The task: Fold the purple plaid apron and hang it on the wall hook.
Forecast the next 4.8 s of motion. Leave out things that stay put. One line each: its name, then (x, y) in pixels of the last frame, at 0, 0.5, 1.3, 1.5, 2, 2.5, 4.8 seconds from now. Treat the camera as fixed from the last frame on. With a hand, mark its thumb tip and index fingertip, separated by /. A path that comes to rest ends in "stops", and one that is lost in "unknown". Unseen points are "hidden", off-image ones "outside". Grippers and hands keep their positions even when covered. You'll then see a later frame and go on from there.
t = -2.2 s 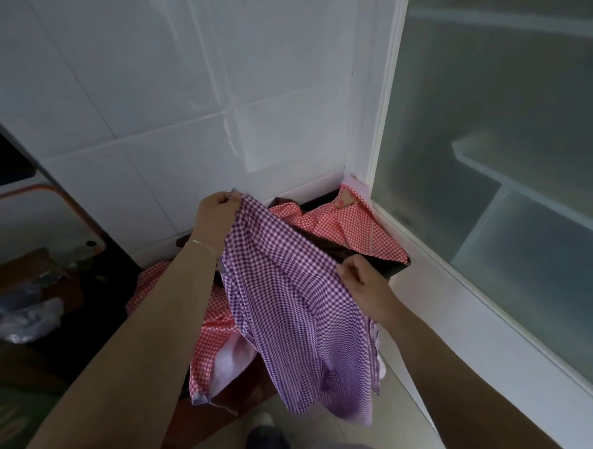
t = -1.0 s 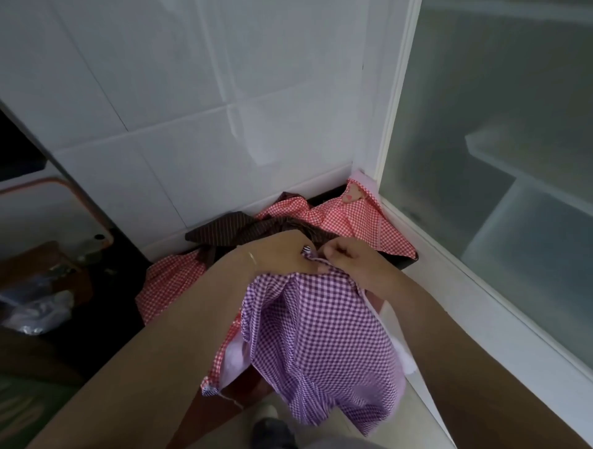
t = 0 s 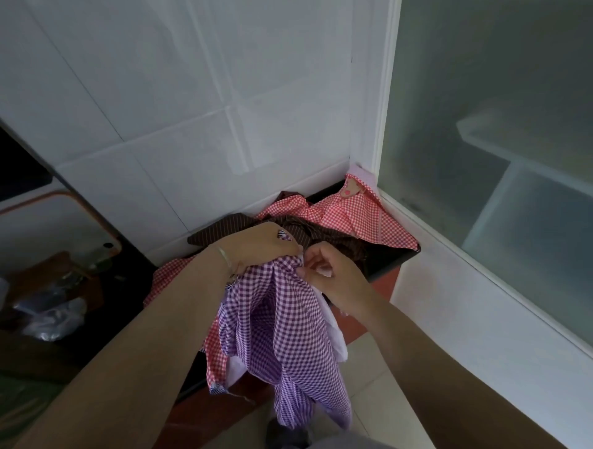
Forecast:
purple plaid apron: (283, 333) (287, 326) (305, 315) (304, 309) (296, 305) (284, 306) (280, 282)
left hand: (305, 248)/(294, 261) (311, 233)/(307, 250) (316, 237)/(313, 242) (297, 222)/(295, 222) (228, 200)/(221, 202) (217, 199)/(216, 204) (202, 248)/(199, 256)
right hand: (295, 268)/(300, 264) (304, 263)/(300, 264) (310, 253)/(312, 262) (313, 258)/(310, 269) (339, 257)/(357, 270) (337, 292)/(340, 278) unknown

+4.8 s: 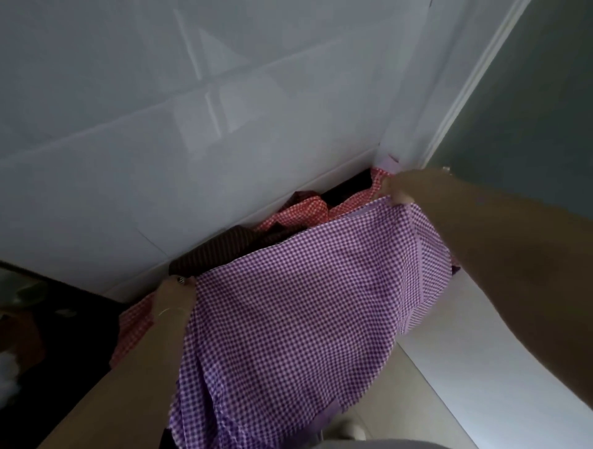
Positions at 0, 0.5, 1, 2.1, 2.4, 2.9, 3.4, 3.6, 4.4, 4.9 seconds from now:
purple plaid apron: (301, 319) (304, 301) (306, 280) (283, 317) (284, 311) (280, 308) (284, 307) (297, 297) (295, 297) (295, 301)

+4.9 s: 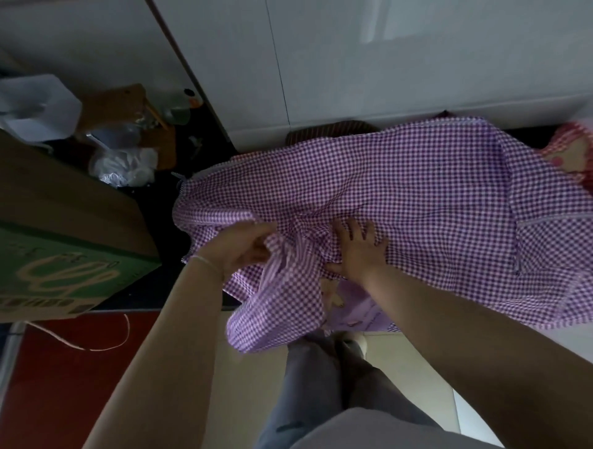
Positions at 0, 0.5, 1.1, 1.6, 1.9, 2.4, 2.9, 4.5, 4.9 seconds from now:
purple plaid apron: (385, 220) (389, 214) (348, 227) (347, 217) (349, 220) (353, 226) (354, 226) (416, 205) (405, 216)
left hand: (278, 227)/(284, 238) (310, 197)/(319, 213) (290, 200)/(285, 178) (265, 175)/(276, 167) (267, 180)/(268, 173) (313, 173)/(308, 164) (347, 173)/(355, 162) (408, 125)/(398, 123) unknown
right hand: (323, 264)/(336, 217) (328, 260)/(333, 210) (389, 185)/(388, 188) (409, 136)/(396, 132) (462, 149)/(496, 144) (464, 174)/(474, 174) (453, 139)/(462, 163) outside unknown

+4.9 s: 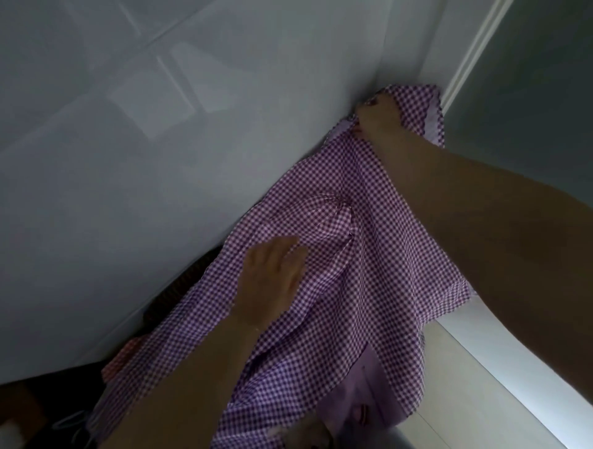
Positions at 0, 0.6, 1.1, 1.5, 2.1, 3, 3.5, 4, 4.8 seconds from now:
purple plaid apron: (306, 311) (306, 327) (288, 347) (273, 356) (272, 388) (282, 334) (290, 316) (312, 354) (285, 370)

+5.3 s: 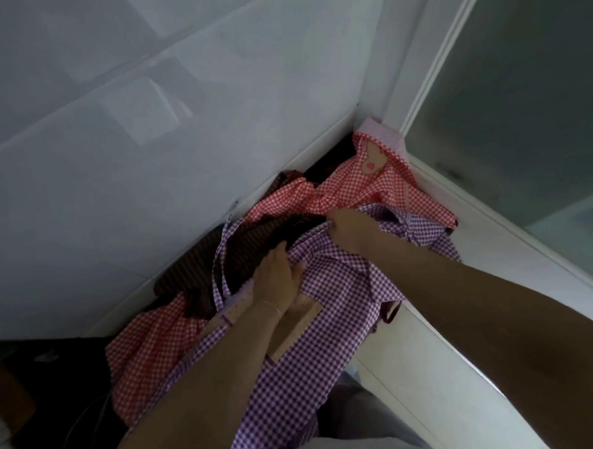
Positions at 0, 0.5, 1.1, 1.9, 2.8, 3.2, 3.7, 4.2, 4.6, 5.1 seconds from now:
purple plaid apron: (310, 324) (324, 304) (335, 273) (361, 256) (355, 243) (347, 241) (343, 235) (332, 263) (314, 285) (303, 298)
left hand: (298, 259)/(284, 249) (292, 252)/(294, 259) (282, 241)/(275, 235) (389, 157)/(381, 152) (372, 138)/(366, 151) (357, 126)/(352, 136) (357, 90)/(354, 80) (296, 253)/(288, 223) (228, 328)/(214, 305) (201, 336)/(203, 339)
right hand: (332, 223)/(333, 222) (390, 161)/(392, 157) (393, 218)/(416, 190) (394, 174)/(414, 139) (485, 117)/(499, 124) (460, 148)/(461, 150) (394, 192)/(407, 195) (383, 231)/(388, 240) (346, 288)/(357, 283) (315, 335)/(342, 325)

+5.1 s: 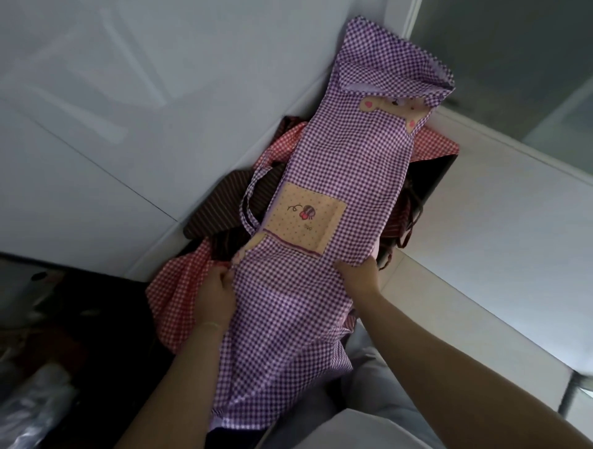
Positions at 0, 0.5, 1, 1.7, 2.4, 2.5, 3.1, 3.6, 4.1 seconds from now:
purple plaid apron: (320, 227) (318, 229) (312, 228) (310, 237) (306, 243) (305, 242) (310, 242) stops
left hand: (230, 271)/(232, 275) (233, 321)/(216, 311) (217, 357)/(212, 362) (214, 405)/(197, 384) (156, 402)/(152, 412) (162, 397)/(161, 411) (185, 376)/(155, 363) (233, 351)/(210, 330) (213, 343)/(207, 315)
right hand: (335, 257)/(358, 250) (284, 304)/(294, 262) (278, 311)/(291, 262) stops

